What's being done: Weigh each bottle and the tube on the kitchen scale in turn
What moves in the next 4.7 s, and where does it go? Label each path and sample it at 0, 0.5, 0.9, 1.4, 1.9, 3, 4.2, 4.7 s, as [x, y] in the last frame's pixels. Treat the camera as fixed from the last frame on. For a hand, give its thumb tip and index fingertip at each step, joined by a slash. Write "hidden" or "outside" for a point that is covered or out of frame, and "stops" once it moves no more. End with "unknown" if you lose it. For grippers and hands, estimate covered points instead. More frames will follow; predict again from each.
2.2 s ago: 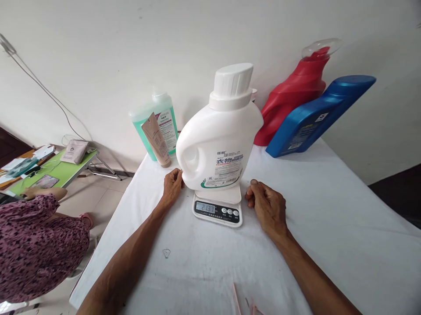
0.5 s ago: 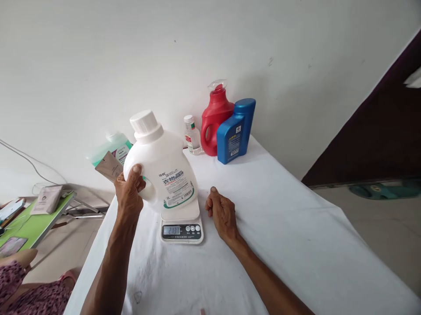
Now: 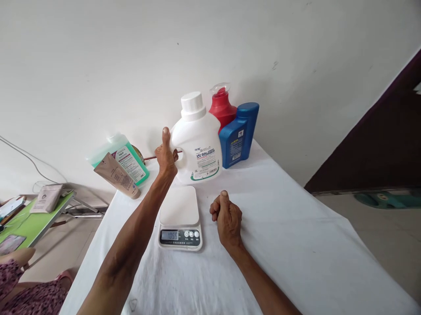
white detergent jug: [196, 144] [210, 146] [235, 148] [233, 148] stops
beige squeeze tube: [117, 175] [117, 175] [117, 175] [117, 175] [117, 175] [161, 174] [175, 174] [175, 174]
left hand: [163, 128]/[171, 145] [179, 126]/[184, 145] [199, 129]/[204, 146] unknown
right hand: [224, 189]/[217, 213] [212, 194]/[211, 218] [206, 197]/[210, 221] [205, 198]/[207, 218] [205, 200]/[206, 219] [203, 197]/[204, 220] stops

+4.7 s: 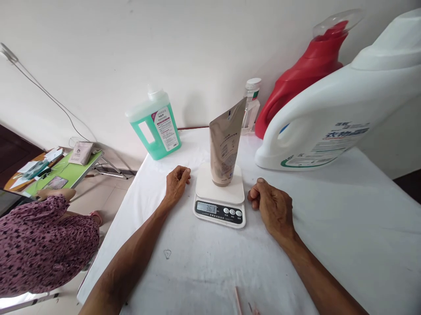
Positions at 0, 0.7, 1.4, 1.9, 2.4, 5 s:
beige squeeze tube: [225, 144] [225, 144] [224, 146] [242, 112] [264, 112] hidden
translucent jug of green liquid: [155, 126] [155, 126] [155, 126] [155, 126] [155, 126] [225, 138]
left hand: [189, 169]/[189, 175] [190, 169]/[189, 175] [238, 179]/[225, 161] [250, 137]/[241, 130] [268, 138]/[253, 132] [211, 133]/[189, 149]

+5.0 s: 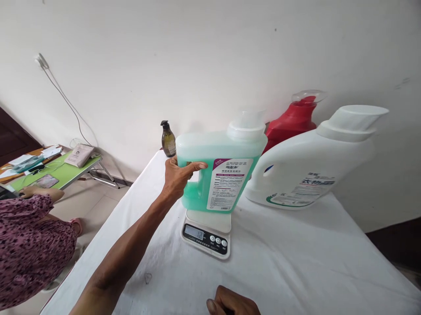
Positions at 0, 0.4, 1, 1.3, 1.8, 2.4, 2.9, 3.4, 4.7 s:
translucent jug of green liquid: [218, 168] [217, 169] [219, 168] [219, 168] [219, 168] [219, 168] [219, 168] [217, 168] [361, 203]
left hand: [207, 162]/[187, 172] [205, 164]/[186, 174] [160, 179]/[169, 193] [169, 185]/[171, 198] [172, 186]/[172, 199] [172, 186]/[173, 199] [173, 186]/[173, 199] [192, 175]/[191, 167] [368, 190]/[305, 199]

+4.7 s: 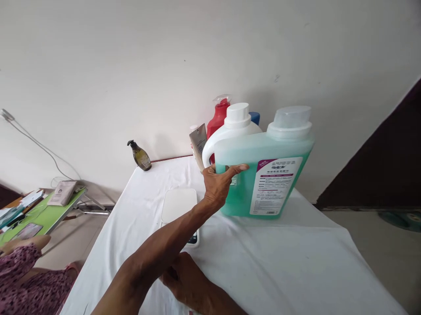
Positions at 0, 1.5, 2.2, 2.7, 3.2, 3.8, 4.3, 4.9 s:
translucent jug of green liquid: [262, 171] [243, 180] stops
dark olive pump bottle: [140, 156] [141, 158] [167, 181] [173, 186] stops
left hand: [248, 161]/[226, 178] [148, 162]/[139, 160] [173, 192]/[165, 179] [180, 201]/[170, 187] [144, 194]/[152, 201] [157, 198]/[157, 204] [158, 199]/[158, 204] [166, 200]/[155, 181]
right hand: [160, 277]/[176, 278] [160, 269]/[176, 276] stops

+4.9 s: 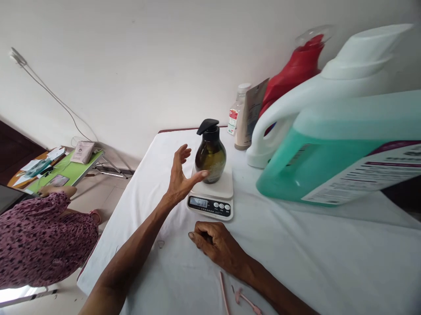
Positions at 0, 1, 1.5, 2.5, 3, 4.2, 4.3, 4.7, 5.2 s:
beige squeeze tube: [250, 115] [250, 115] [250, 115] [252, 114] hidden [212, 143] stops
dark olive pump bottle: [210, 155] [304, 196] [307, 201] stops
left hand: [207, 169]/[190, 148] [320, 229]/[295, 196] [292, 221]/[275, 178] [255, 131]/[246, 125] unknown

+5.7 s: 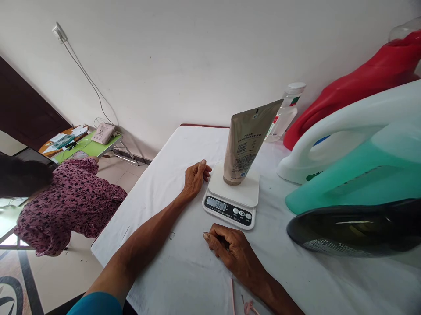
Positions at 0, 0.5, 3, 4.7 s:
beige squeeze tube: [247, 143] [247, 143] [191, 103] [196, 105]
small clear bottle with white cap: [285, 114] [285, 114] [285, 114] [244, 154]
left hand: [206, 158]/[211, 172] [207, 159]/[211, 173] [204, 111]/[190, 106] [258, 173]/[246, 146]

